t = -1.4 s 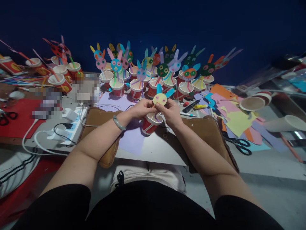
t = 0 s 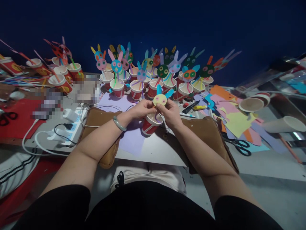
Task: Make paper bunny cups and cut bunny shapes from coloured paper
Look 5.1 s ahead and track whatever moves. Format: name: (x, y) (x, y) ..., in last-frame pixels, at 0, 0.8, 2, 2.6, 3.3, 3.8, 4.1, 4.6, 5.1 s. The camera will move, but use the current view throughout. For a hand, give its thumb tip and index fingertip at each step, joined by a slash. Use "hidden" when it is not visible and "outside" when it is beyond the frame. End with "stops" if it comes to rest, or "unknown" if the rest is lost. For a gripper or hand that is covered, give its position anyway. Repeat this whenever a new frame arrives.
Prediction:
red paper cup with yellow, blue-eared bunny: (153, 120) (153, 120) (153, 120) (153, 120) (152, 120) (152, 120) (153, 116) (152, 108) (153, 107)
left hand: (160, 112)/(158, 111) (161, 113)/(158, 112) (161, 113)/(158, 111) (161, 113)/(158, 112) (161, 112)/(158, 111) (161, 113)/(158, 111) (161, 105)/(158, 104) (156, 96)/(155, 94) (156, 92)/(151, 93)
right hand: (155, 103)/(157, 103) (156, 102)/(158, 103) (155, 103)/(157, 103) (155, 103)/(157, 103) (158, 102)/(158, 105) (155, 102)/(158, 104) (159, 101)/(158, 103) (147, 116)/(154, 99) (148, 114)/(155, 98)

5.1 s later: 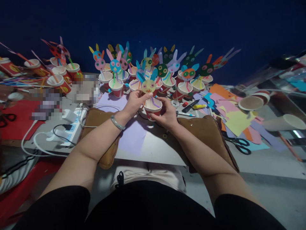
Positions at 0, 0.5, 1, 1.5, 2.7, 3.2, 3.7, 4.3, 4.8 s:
red paper cup with yellow, blue-eared bunny: (153, 107) (152, 107) (153, 106) (152, 106) (160, 100) (156, 104) (154, 106) (155, 106) (156, 103)
left hand: (155, 92)/(150, 93) (153, 91)/(149, 91) (154, 91)/(152, 90) (153, 91)/(150, 93) (159, 100)/(156, 100) (158, 107)/(160, 108) (156, 109)/(155, 112) (158, 110)/(156, 114) (160, 109)/(160, 108)
right hand: (148, 114)/(155, 98) (148, 114)/(154, 99) (149, 114)/(154, 99) (148, 115)/(154, 99) (154, 107)/(164, 93) (152, 111)/(157, 100) (151, 113)/(154, 102) (151, 113)/(153, 103) (153, 110)/(157, 100)

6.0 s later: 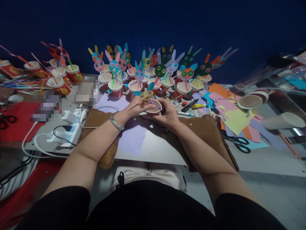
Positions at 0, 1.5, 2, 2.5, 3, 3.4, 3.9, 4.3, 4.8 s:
left hand: (158, 106)/(155, 100) (153, 92)/(150, 96) (151, 90)/(150, 94) (150, 89)/(151, 94) (151, 90)/(151, 97) (157, 101)/(154, 97) (158, 110)/(156, 97) (162, 114)/(159, 87) (161, 112)/(157, 91)
right hand: (149, 114)/(152, 102) (160, 102)/(158, 101) (162, 101)/(161, 101) (164, 101)/(162, 100) (164, 101)/(162, 101) (164, 101)/(162, 101) (160, 104)/(161, 104) (162, 111)/(166, 110) (167, 110)/(171, 109)

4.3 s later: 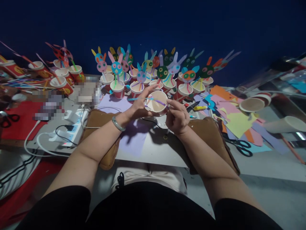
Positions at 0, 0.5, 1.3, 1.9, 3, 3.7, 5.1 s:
red paper cup with yellow, blue-eared bunny: (156, 103) (157, 104) (154, 105) (151, 109) (148, 112) (148, 114) (151, 112)
left hand: (163, 116)/(161, 89) (163, 113)/(159, 92) (159, 98)/(155, 93) (155, 94)/(153, 98) (155, 92)/(153, 97) (155, 91)/(153, 95) (158, 111)/(156, 103)
right hand: (164, 113)/(167, 111) (168, 112)/(173, 111) (164, 105)/(164, 106) (159, 109)/(160, 110) (157, 113)/(159, 115) (157, 112)/(159, 114) (160, 109)/(162, 111)

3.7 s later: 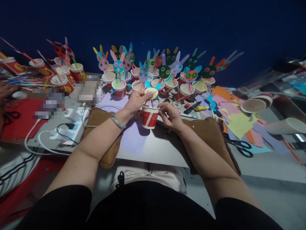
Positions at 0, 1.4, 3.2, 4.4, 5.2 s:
red paper cup with yellow, blue-eared bunny: (150, 113) (153, 111) (136, 106) (136, 107) (138, 110)
left hand: (157, 91)/(155, 95) (160, 111)/(157, 103) (143, 107)/(137, 95) (141, 111)/(137, 100) (143, 119)/(136, 103)
right hand: (158, 112)/(161, 114) (162, 109)/(164, 111) (161, 166)/(164, 154) (172, 158)/(169, 158) (157, 122)/(158, 122)

